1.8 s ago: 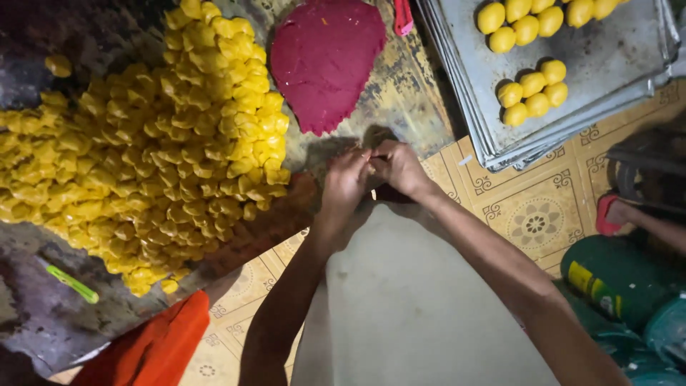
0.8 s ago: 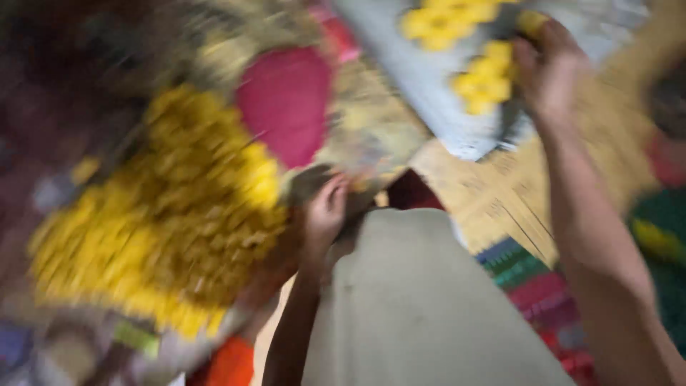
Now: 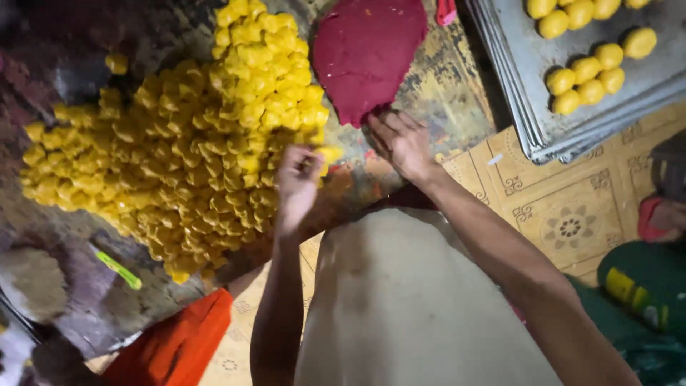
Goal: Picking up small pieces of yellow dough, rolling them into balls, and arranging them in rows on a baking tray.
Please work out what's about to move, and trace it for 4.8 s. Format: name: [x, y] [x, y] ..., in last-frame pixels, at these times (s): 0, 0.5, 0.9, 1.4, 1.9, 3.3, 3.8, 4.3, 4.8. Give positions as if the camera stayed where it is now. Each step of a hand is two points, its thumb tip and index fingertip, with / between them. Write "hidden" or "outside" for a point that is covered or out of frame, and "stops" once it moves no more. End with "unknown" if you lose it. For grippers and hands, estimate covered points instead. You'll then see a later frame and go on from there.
yellow dough ball: [328, 155] [345, 169] [376, 140] [401, 152] [403, 152] [424, 159] [672, 74] [665, 81] [665, 81]
pinch of magenta filling: hidden [350, 159] [378, 144] [412, 156] hidden hidden hidden hidden hidden
left hand: [323, 159]/[313, 152] [349, 176]/[340, 174] [379, 149]/[373, 139] [403, 160]/[403, 144] [409, 158]/[403, 144] [424, 143]/[426, 123] [458, 143]/[459, 129] [378, 105]/[380, 92] [276, 15]/[274, 4]
right hand: [371, 134]/[369, 124] [355, 157]/[358, 158] [402, 159]/[390, 147] [418, 157]/[417, 145] [419, 156]/[412, 147] [440, 163]/[440, 151] outside [629, 133]/[630, 125] [373, 107]/[374, 94]

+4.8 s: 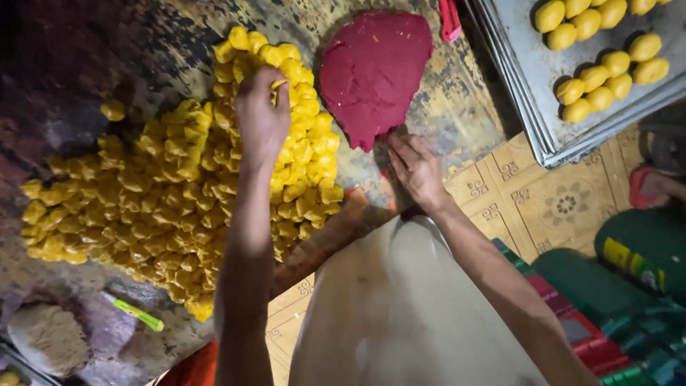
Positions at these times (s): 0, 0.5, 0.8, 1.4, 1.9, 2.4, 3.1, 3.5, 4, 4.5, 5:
yellow dough ball: [275, 86] [351, 170] [380, 157] [412, 162] [403, 167] [407, 169] [448, 173] [681, 49] [622, 44] stops
yellow dough ball: hidden hidden hidden hidden hidden hidden hidden hidden hidden [313, 239] [316, 204]
pinch of magenta filling: hidden [375, 142] [410, 160] [422, 171] hidden hidden hidden hidden hidden hidden hidden
left hand: [281, 88]/[279, 79] [354, 183]/[347, 168] [383, 170]/[376, 162] [421, 173]/[414, 162] [410, 177]/[400, 163] [406, 173]/[408, 171] [433, 166]/[433, 151] [463, 170]/[461, 156] [255, 151]/[240, 135] [325, 233]/[314, 222] [329, 205]/[327, 196]
right hand: [390, 152]/[388, 139] [374, 151]/[377, 149] [416, 172]/[409, 166] [432, 180]/[429, 164] [417, 187]/[412, 177] [414, 180]/[412, 168] [463, 178]/[462, 169] [674, 69]/outside [584, 120]/[581, 112] [321, 188]/[315, 176] [337, 203]/[332, 197]

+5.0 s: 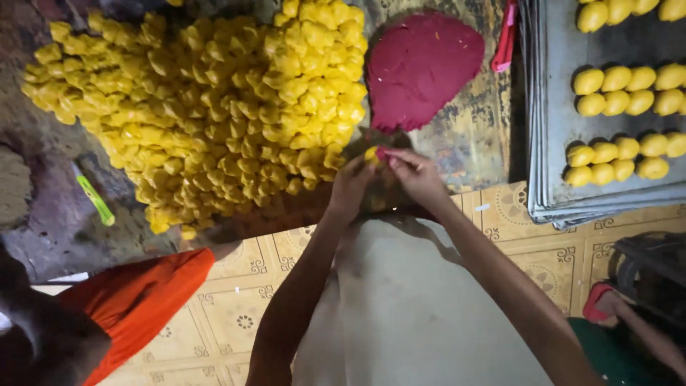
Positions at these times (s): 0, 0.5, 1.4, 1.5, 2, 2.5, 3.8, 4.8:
yellow dough ball: [372, 155] [411, 162] [414, 174] [425, 173] [449, 179] [530, 181] outside outside
yellow dough ball: hidden hidden hidden hidden hidden hidden [407, 173] [459, 154]
pinch of magenta filling: [382, 154] [413, 169] hidden hidden hidden hidden hidden hidden
left hand: [378, 166]/[377, 159] [416, 171]/[406, 158] [420, 178]/[423, 169] [426, 176]/[429, 169] [446, 194]/[455, 161] [457, 181]/[467, 167] [396, 195]/[391, 168] [434, 170]/[426, 156]
right hand: [390, 164]/[386, 159] [416, 173]/[417, 159] [428, 180]/[424, 168] [433, 182]/[426, 168] [453, 180]/[451, 173] [543, 190]/[542, 184] [395, 156]/[395, 129] [443, 169]/[443, 157]

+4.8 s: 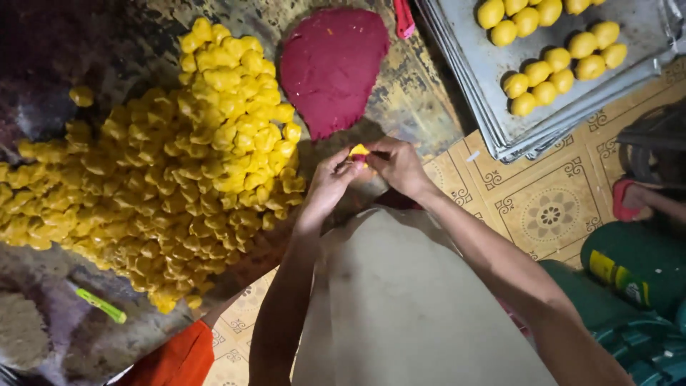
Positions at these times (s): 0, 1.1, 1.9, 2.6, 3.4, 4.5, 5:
yellow dough ball: [359, 153] [396, 155] outside [621, 26] stops
yellow dough ball: hidden hidden hidden [308, 137] [326, 160] [368, 152] [375, 146]
left hand: [363, 165]/[355, 151] [395, 185]/[392, 148] [372, 164]/[373, 149] [310, 150]/[304, 147] [329, 162]/[324, 156] [373, 163]/[370, 150] [392, 181]/[382, 143]
right hand: [366, 164]/[362, 152] [386, 159]/[382, 152] [632, 51]/[624, 40] [400, 129]/[393, 126] [337, 175]/[324, 158] [373, 162]/[369, 152] [381, 154]/[379, 152]

